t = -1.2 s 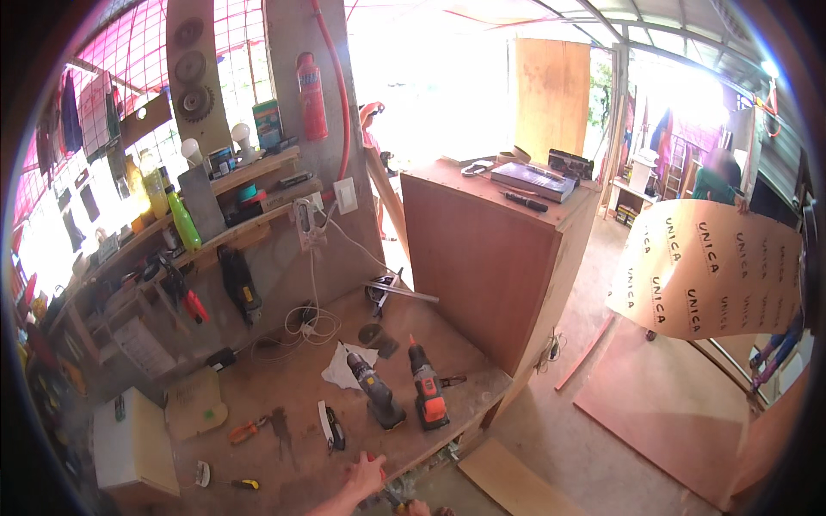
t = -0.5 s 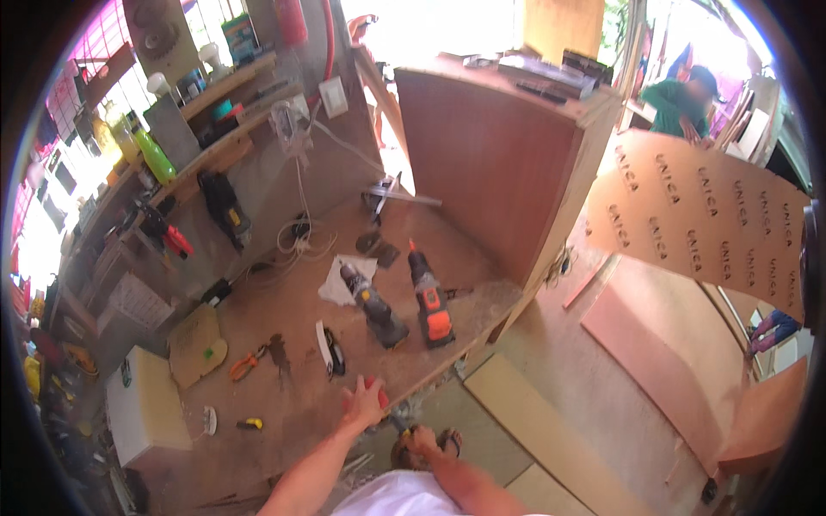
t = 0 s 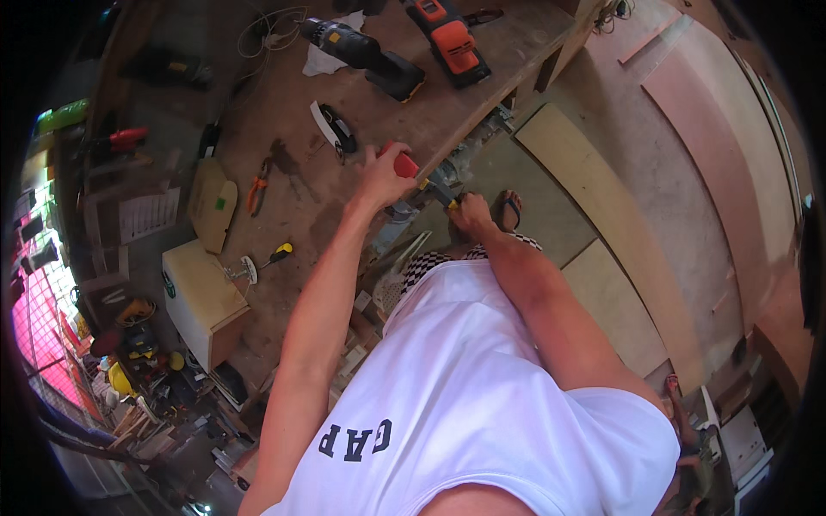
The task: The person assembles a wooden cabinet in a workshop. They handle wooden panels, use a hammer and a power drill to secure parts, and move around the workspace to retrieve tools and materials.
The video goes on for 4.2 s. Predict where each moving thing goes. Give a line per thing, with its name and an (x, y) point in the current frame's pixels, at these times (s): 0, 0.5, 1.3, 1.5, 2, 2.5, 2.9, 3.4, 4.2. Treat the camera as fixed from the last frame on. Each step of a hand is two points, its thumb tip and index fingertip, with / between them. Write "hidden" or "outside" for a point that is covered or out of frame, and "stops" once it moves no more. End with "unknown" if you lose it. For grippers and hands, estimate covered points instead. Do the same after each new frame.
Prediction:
metal clamp with yellow and black handle: (436, 191) (435, 194) (425, 193) stops
left hand: (411, 184)/(404, 149) (406, 185)/(401, 157) (400, 158)/(401, 157) (401, 159)/(400, 157) (397, 158)/(396, 155) (390, 203)/(375, 174) (396, 201)/(384, 187) (402, 198)/(409, 158) (396, 197)/(404, 154)

